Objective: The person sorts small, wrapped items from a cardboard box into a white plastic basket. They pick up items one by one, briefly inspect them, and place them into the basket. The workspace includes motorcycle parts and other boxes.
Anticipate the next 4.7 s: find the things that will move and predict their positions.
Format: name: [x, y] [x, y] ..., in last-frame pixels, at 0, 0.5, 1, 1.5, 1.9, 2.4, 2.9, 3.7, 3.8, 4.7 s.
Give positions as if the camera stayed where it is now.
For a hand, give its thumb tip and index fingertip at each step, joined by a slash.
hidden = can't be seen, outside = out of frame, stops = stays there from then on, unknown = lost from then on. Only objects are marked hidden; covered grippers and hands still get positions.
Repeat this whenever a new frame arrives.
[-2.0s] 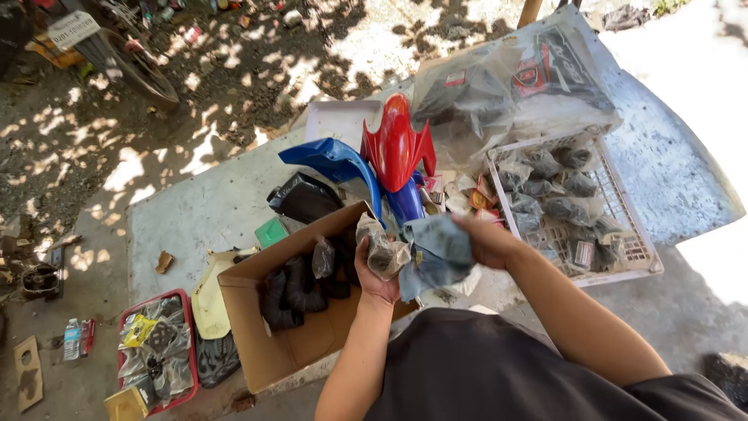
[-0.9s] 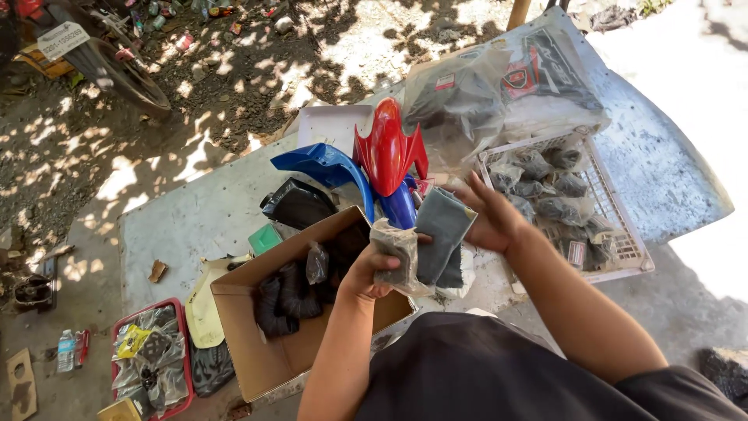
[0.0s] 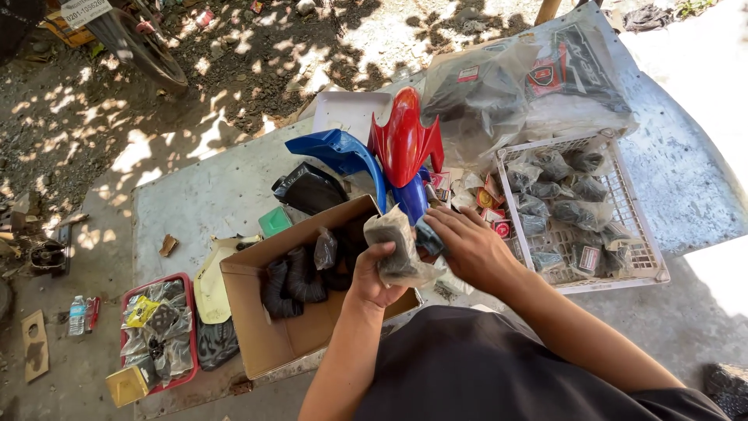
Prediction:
blue cleaning cloth: [429, 237] [386, 247] [413, 229] [433, 215] [422, 223] [421, 224] [378, 241] [384, 231] [357, 247] [399, 285]
plastic-wrapped black part: [395, 248] [377, 219] [380, 230] [378, 227] [381, 226] [387, 223] [375, 222] [357, 231] [351, 218] [359, 249]
left hand: [393, 239]/[400, 233] [360, 209]/[379, 205] [352, 215]/[376, 208] [340, 216]/[363, 206] [349, 212]/[370, 206] [376, 223]/[378, 213] [356, 218]/[380, 218] [330, 225]/[357, 213] [332, 225]/[364, 218] [351, 264]/[331, 273]
right hand: [439, 241]/[424, 217] [419, 258]/[389, 232] [430, 246]/[410, 237] [452, 219]/[429, 217] [450, 229]/[425, 223] [447, 224]/[419, 214] [403, 250]/[372, 245] [401, 236]/[378, 235] [368, 258]/[352, 252] [383, 270]/[390, 266]

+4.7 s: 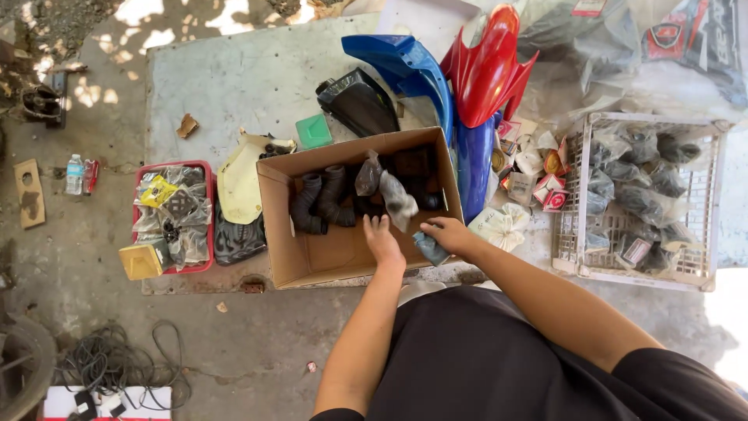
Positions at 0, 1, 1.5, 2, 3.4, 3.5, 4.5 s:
blue cleaning cloth: [430, 247] [597, 262] [670, 254] [528, 238] [510, 255] [555, 220] [547, 241]
plastic-wrapped black part: [397, 201] hidden hidden [402, 247] stops
plastic-wrapped black part: [596, 241] [610, 240] [658, 215] [519, 176] [459, 195] [493, 205] [478, 198]
left hand: [384, 214]/[361, 217] [601, 243]/[592, 236] [663, 208]/[631, 212] [501, 145]/[502, 168] [423, 165]/[455, 169] [466, 164]/[472, 196] [452, 166]/[467, 178]
right hand: [417, 228]/[423, 224] [604, 261]/[608, 260] [674, 256]/[676, 231] [541, 256]/[523, 227] [550, 261]/[520, 245] [577, 223]/[564, 200] [577, 256]/[549, 230]

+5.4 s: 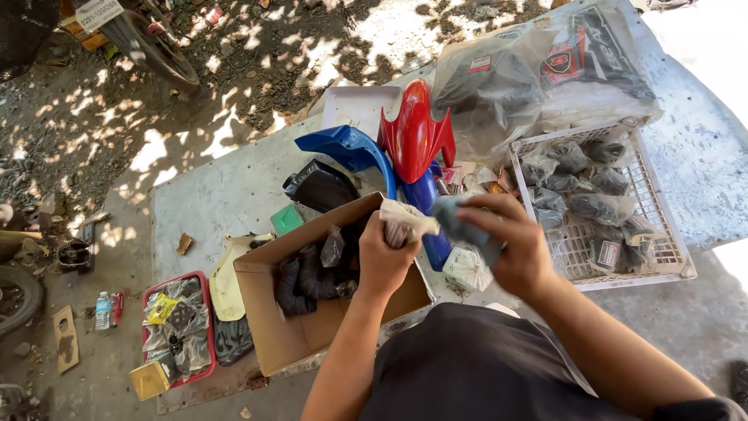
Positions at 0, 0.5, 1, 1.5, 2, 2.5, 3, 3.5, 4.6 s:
blue cleaning cloth: [462, 223] [473, 211] [436, 259] [434, 255] [463, 226] [431, 217] [420, 206] [413, 211] [410, 290]
plastic-wrapped black part: [403, 222] [415, 226] [421, 216] [403, 222] [387, 225] [391, 228] [389, 230] [396, 236] [366, 250]
left hand: [419, 235]/[406, 228] [421, 242]/[408, 234] [425, 234]/[422, 214] [414, 241]/[422, 227] [399, 221]/[392, 207] [377, 217]/[393, 215] [376, 226]/[388, 224] [379, 224]/[392, 222] [376, 273]/[369, 267]
right hand: [469, 228]/[457, 216] [481, 209]/[465, 194] [453, 261]/[423, 248] [467, 266]/[429, 245] [485, 234]/[441, 211] [462, 226]/[419, 211] [447, 220]/[412, 204] [445, 229]/[404, 206] [390, 271]/[394, 262]

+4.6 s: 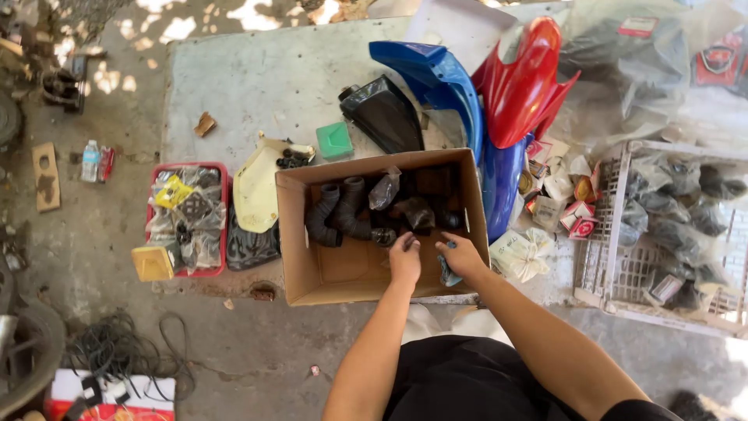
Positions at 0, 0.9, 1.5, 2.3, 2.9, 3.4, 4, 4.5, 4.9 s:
blue cleaning cloth: [449, 269] [628, 289] [645, 294] [494, 251] [507, 284] [509, 275] [491, 300] [490, 309] [483, 307]
plastic-wrapped black part with label: [665, 287] [668, 276] [620, 265] [485, 225] [462, 252] [465, 271] [469, 254] [471, 261] [468, 228]
left hand: [418, 242]/[411, 233] [634, 274]/[627, 274] [653, 257]/[614, 258] [473, 210]/[500, 220] [433, 231]/[469, 227] [434, 233]/[468, 244] [448, 225]/[473, 225] [448, 219]/[467, 228] [453, 193]/[484, 211]
right hand: [434, 244]/[439, 235] [656, 282]/[651, 280] [663, 271]/[652, 261] [516, 280]/[492, 252] [510, 292]/[494, 266] [539, 290]/[509, 257] [528, 317]/[490, 298] [524, 331]/[492, 312] [502, 338]/[475, 320]

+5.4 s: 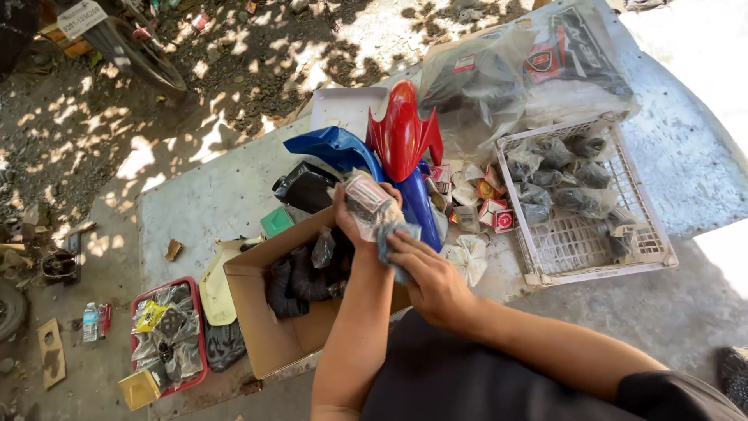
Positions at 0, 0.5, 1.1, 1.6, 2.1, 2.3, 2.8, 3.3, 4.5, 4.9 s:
blue cleaning cloth: [396, 244] [392, 206] [393, 230] [380, 226] [409, 218] [414, 220] [386, 224] [379, 210] [378, 256] [358, 265]
plastic-wrapped black part with label: [368, 202] [378, 197] [371, 215] [367, 228] [375, 233] [390, 226] [369, 207] [364, 200] [356, 217] [333, 244]
left hand: [335, 180]/[363, 177] [367, 189]/[387, 190] [352, 222]/[392, 205] [339, 214]/[378, 236] [322, 213]/[366, 232] [342, 198]/[377, 192] [353, 194]/[366, 193] [363, 189]/[358, 193] [319, 202]/[356, 200] [302, 240]/[326, 233]
right hand: [401, 265]/[382, 257] [409, 223]/[392, 218] [400, 253]/[381, 250] [406, 235]/[387, 239] [427, 222]/[406, 221] [411, 226]/[402, 217] [394, 244]/[384, 235] [404, 229]/[387, 221] [397, 264]/[381, 259] [378, 279]/[357, 276]

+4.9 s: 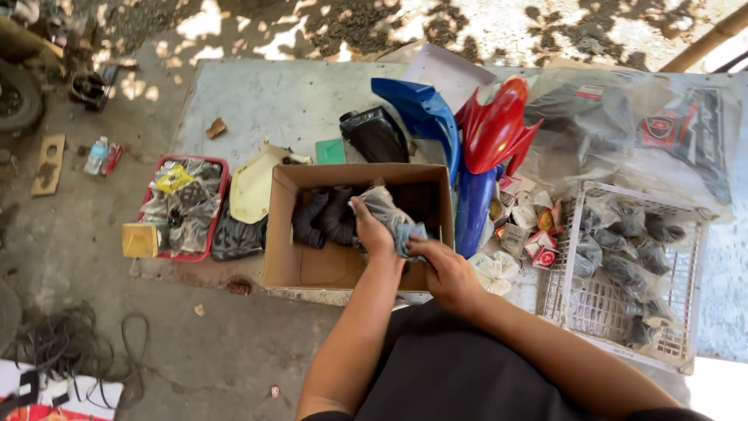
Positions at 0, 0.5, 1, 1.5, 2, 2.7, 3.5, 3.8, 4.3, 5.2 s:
blue cleaning cloth: [410, 240] [405, 284] [424, 234] [568, 278] [560, 277] [610, 245] [568, 294] [572, 285] [601, 227] [463, 205]
plastic-wrapped black part with label: [383, 210] [392, 256] hidden hidden hidden hidden hidden hidden hidden hidden
plastic-wrapped black part: [584, 263] [584, 263] [584, 263] [584, 263] [573, 238] [597, 228] [569, 273] [569, 258] [530, 213] [457, 184]
left hand: [359, 194]/[377, 198] [397, 260]/[385, 257] [422, 225]/[415, 223] [573, 284]/[569, 273] [598, 241]/[576, 242] [631, 220]/[621, 218] [589, 252]/[563, 266] [593, 263]/[570, 256] [551, 189]/[534, 189] [442, 178]/[447, 185]
right hand: [423, 261]/[406, 250] [394, 263]/[400, 275] [420, 238]/[422, 237] [579, 280]/[576, 270] [574, 262]/[574, 265] [604, 233]/[606, 232] [586, 289]/[586, 292] [586, 270]/[580, 283] [602, 211]/[609, 213] [460, 219]/[453, 196]

